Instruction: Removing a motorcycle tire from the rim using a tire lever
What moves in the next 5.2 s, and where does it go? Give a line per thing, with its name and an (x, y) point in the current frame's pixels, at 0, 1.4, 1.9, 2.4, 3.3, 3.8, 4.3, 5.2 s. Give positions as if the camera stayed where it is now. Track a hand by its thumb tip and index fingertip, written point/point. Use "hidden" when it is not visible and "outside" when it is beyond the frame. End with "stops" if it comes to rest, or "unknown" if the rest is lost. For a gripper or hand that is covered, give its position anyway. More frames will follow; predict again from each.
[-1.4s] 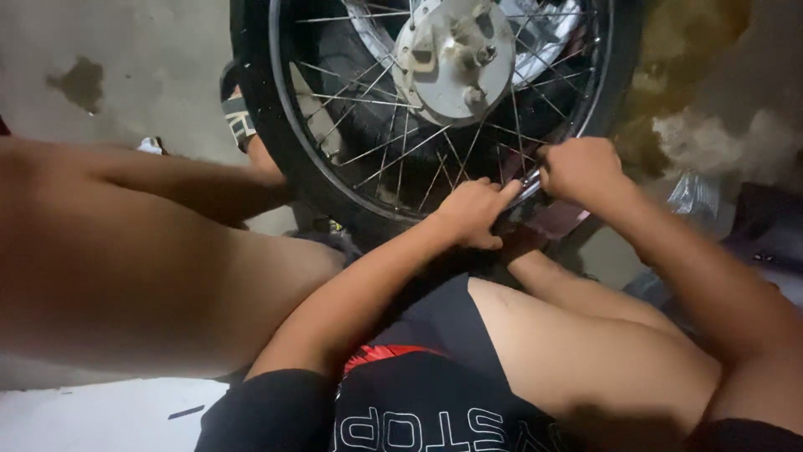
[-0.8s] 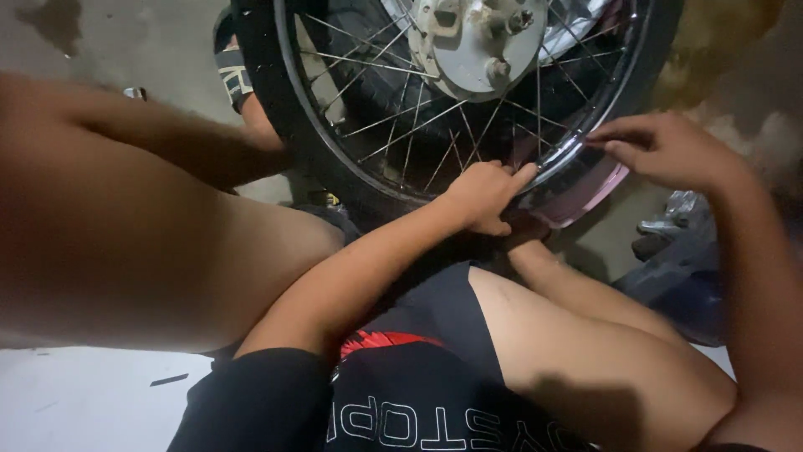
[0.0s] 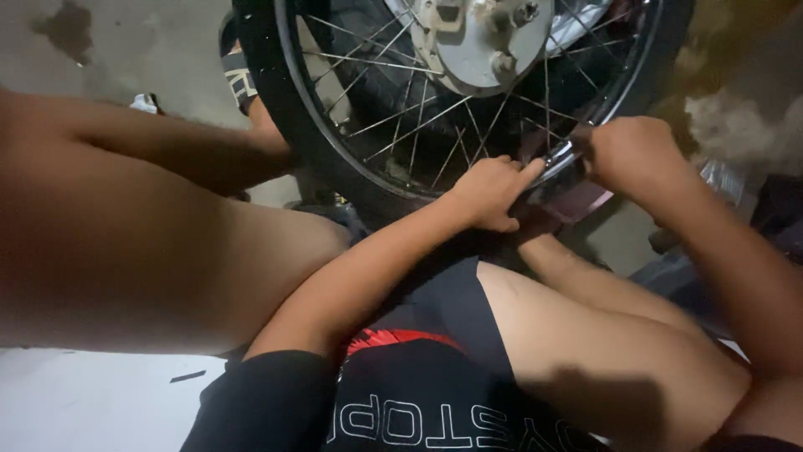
small reddish-brown sandpaper piece: (578, 138) (575, 137) (579, 140) (576, 137) (637, 163) (670, 184) (654, 182) (620, 178)
left hand: (513, 225)/(537, 167) (516, 222)/(536, 167) (511, 229)/(532, 170) (513, 225)/(537, 165) (542, 216)/(549, 151) (588, 202)/(564, 134) (575, 180)/(562, 125) (543, 194)/(538, 144)
right hand: (589, 159)/(597, 158) (586, 155)/(572, 145) (589, 160)/(602, 157) (587, 154)/(570, 138) (637, 177)/(623, 163) (675, 201)/(672, 179) (571, 152)/(571, 144) (627, 195)/(621, 175)

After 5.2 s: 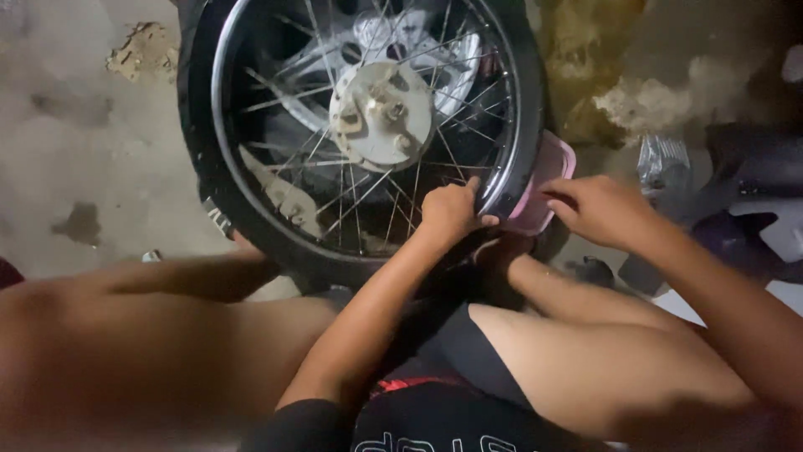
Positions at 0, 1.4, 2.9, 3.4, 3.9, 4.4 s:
small reddish-brown sandpaper piece: (540, 191) (477, 199) stops
left hand: (492, 222)/(473, 183) (476, 246)/(464, 197) stops
right hand: (550, 202)/(541, 188) (488, 205)/(482, 204) (487, 206)/(478, 203) (485, 203)/(484, 200) (483, 206)/(477, 202) (482, 203)/(477, 201)

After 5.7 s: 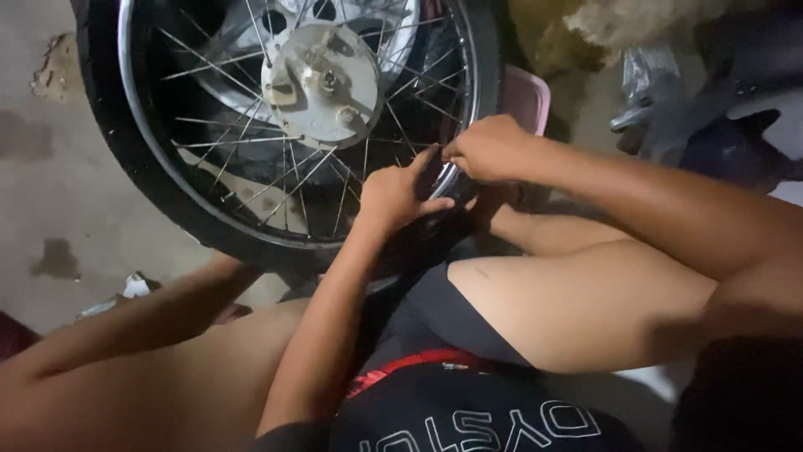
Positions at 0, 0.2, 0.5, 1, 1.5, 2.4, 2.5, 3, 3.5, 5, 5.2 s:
small reddish-brown sandpaper piece: (447, 154) (443, 154) (443, 161) (480, 167) (483, 145) (445, 152) (441, 154) (453, 156) (455, 153) (455, 151) (448, 150)
left hand: (451, 207)/(434, 151) (449, 204)/(431, 150) (449, 207)/(430, 153) (456, 207)/(436, 144) (452, 206)/(453, 152) (451, 202)/(439, 155) (452, 207)/(439, 154) (452, 208)/(438, 147) stops
right hand: (452, 163)/(451, 162) (448, 157)/(447, 158) (447, 165)/(445, 165) (500, 167)/(478, 165) (501, 150)/(482, 148) (456, 154)/(444, 151) (454, 157)/(443, 156) (463, 157)/(454, 158) (469, 154)/(456, 158) (464, 151)/(456, 155) (457, 156)/(450, 154)

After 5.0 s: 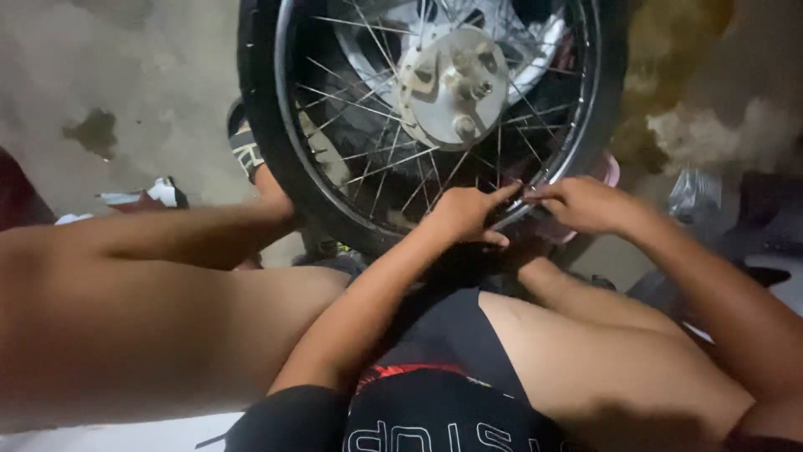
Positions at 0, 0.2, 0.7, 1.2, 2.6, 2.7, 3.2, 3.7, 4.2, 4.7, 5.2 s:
small reddish-brown sandpaper piece: (531, 197) (526, 194) (522, 198) (519, 197) (532, 198) (525, 195) (521, 195) (521, 193) (526, 196) (569, 212) (581, 208)
left hand: (505, 244)/(514, 184) (505, 245)/(516, 185) (513, 243)/(524, 183) (508, 245)/(517, 185) (513, 259)/(519, 183) (508, 261)/(515, 184) (493, 267)/(513, 185) (494, 263)/(511, 184) (494, 263)/(511, 184) (490, 253)/(503, 211) (505, 254)/(524, 191)
right hand: (541, 202)/(527, 200) (534, 203)/(524, 198) (540, 207)/(522, 197) (524, 204)/(513, 198) (540, 204)/(524, 201) (530, 208)/(511, 198) (526, 209)/(509, 201) (525, 204)/(511, 201) (535, 211)/(521, 207) (578, 220)/(565, 213) (571, 201)/(573, 198)

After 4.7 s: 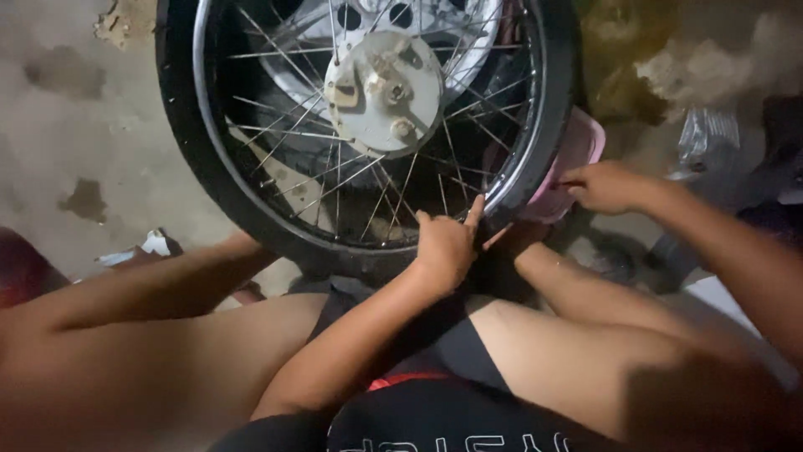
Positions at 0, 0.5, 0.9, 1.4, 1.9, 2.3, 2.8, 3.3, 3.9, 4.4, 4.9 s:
small reddish-brown sandpaper piece: (561, 183) (567, 179) (573, 174) (582, 166) (530, 200) (508, 203) (494, 183) (481, 195) (485, 192) (492, 187) (488, 193)
left hand: (475, 245)/(481, 199) (487, 244)/(496, 176) (489, 244)/(490, 183) (489, 252)/(488, 182) (461, 262)/(470, 197) (452, 274)/(464, 205) (458, 284)/(453, 223) (460, 268)/(460, 199) stops
right hand: (571, 191)/(557, 185) (562, 171)/(566, 166) (572, 154)/(573, 141) (597, 191)/(578, 161) (543, 218)/(526, 195) (519, 214)/(505, 198) (505, 199)/(496, 182) (496, 212)/(484, 198) (502, 214)/(488, 195) (519, 211)/(503, 197) (505, 204)/(495, 194)

